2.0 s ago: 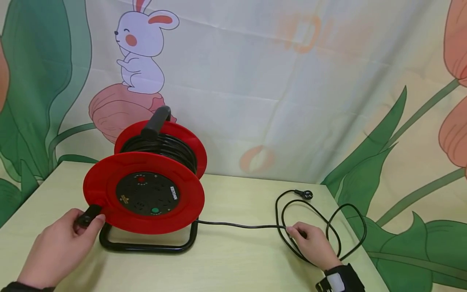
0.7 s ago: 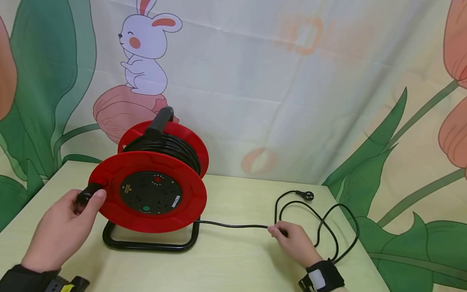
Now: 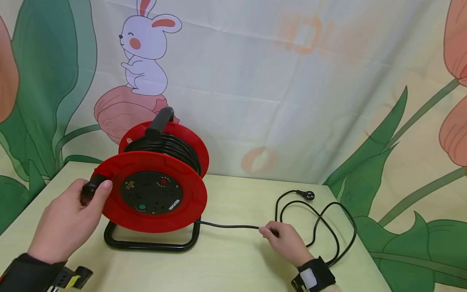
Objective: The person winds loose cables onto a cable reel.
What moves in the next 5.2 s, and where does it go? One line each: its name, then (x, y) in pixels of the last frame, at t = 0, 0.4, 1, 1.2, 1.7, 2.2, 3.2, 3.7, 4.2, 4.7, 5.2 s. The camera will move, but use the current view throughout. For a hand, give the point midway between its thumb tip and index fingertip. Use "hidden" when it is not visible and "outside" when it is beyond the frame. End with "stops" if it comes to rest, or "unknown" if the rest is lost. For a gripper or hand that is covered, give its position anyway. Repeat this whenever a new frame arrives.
left hand: (113, 186) (115, 183) (125, 175) (126, 175) (131, 173) (138, 173) (152, 174) (161, 177) (171, 180) (173, 182) (174, 183)
right hand: (253, 223) (249, 223) (241, 224) (240, 224) (236, 226) (231, 226) (223, 224) (219, 223) (214, 223) (223, 222) (271, 221)

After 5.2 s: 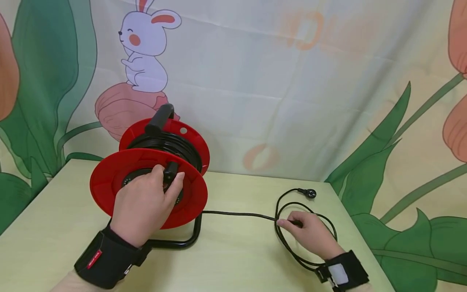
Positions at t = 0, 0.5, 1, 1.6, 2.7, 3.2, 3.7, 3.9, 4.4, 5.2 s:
black power cable with plug: (277, 220) (301, 208) (306, 206) (308, 218) (304, 221) (302, 222) (300, 223) (297, 223) (289, 222) (280, 222)
left hand: (175, 180) (173, 179) (168, 177) (171, 178) (183, 183) (188, 186) (192, 191) (194, 194) (197, 203) (195, 213)
right hand: (272, 218) (302, 208) (318, 207) (315, 219) (306, 221) (302, 222) (297, 222) (293, 221) (286, 221) (276, 220)

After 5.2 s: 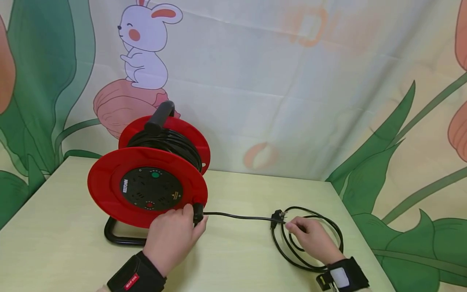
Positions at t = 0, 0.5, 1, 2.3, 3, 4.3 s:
black power cable with plug: (281, 221) (277, 221) (274, 221) (262, 222) (268, 224) (337, 171)
left hand: (196, 213) (194, 217) (192, 219) (180, 229) (178, 229) (182, 228)
right hand: (277, 220) (272, 219) (268, 219) (254, 219) (265, 224) (327, 173)

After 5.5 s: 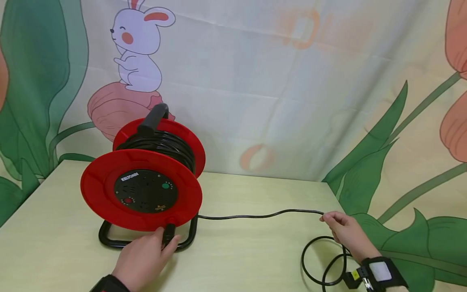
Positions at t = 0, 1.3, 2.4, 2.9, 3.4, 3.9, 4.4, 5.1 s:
black power cable with plug: (314, 212) (300, 218) (287, 220) (279, 219) (269, 218) (260, 217) (251, 219) (239, 219)
left hand: (174, 232) (160, 233) (141, 231) (132, 230) (122, 227) (114, 220) (106, 214) (100, 203)
right hand: (307, 209) (292, 215) (280, 217) (272, 215) (264, 215) (256, 214) (247, 215) (236, 216)

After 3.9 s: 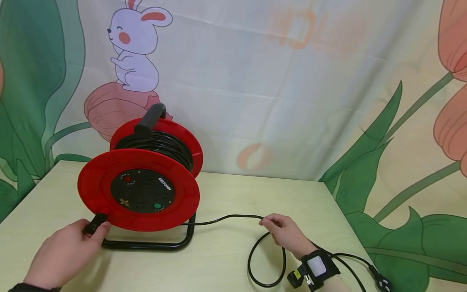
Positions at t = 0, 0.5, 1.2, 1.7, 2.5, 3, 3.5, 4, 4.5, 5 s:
black power cable with plug: (258, 217) (249, 218) (237, 219) (242, 214) (336, 203) (305, 214) (294, 215) (290, 216) (286, 218) (283, 219)
left hand: (111, 221) (103, 214) (97, 204) (96, 198) (96, 194) (97, 197) (98, 194) (102, 183) (112, 177) (122, 173)
right hand: (253, 214) (245, 214) (234, 215) (240, 213) (339, 202) (311, 219) (307, 218) (301, 219) (296, 220) (292, 220)

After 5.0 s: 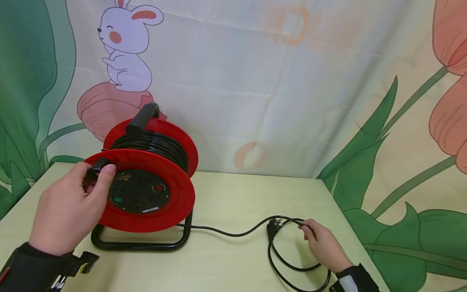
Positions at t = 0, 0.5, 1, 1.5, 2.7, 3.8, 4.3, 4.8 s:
black power cable with plug: (279, 217) (277, 217) (276, 218) (273, 220) (270, 224) (263, 226) (255, 226) (268, 220)
left hand: (114, 173) (126, 171) (139, 171) (149, 173) (169, 182) (184, 195) (187, 208) (186, 212)
right hand: (288, 219) (285, 219) (283, 219) (280, 221) (273, 223) (264, 224) (260, 224) (286, 219)

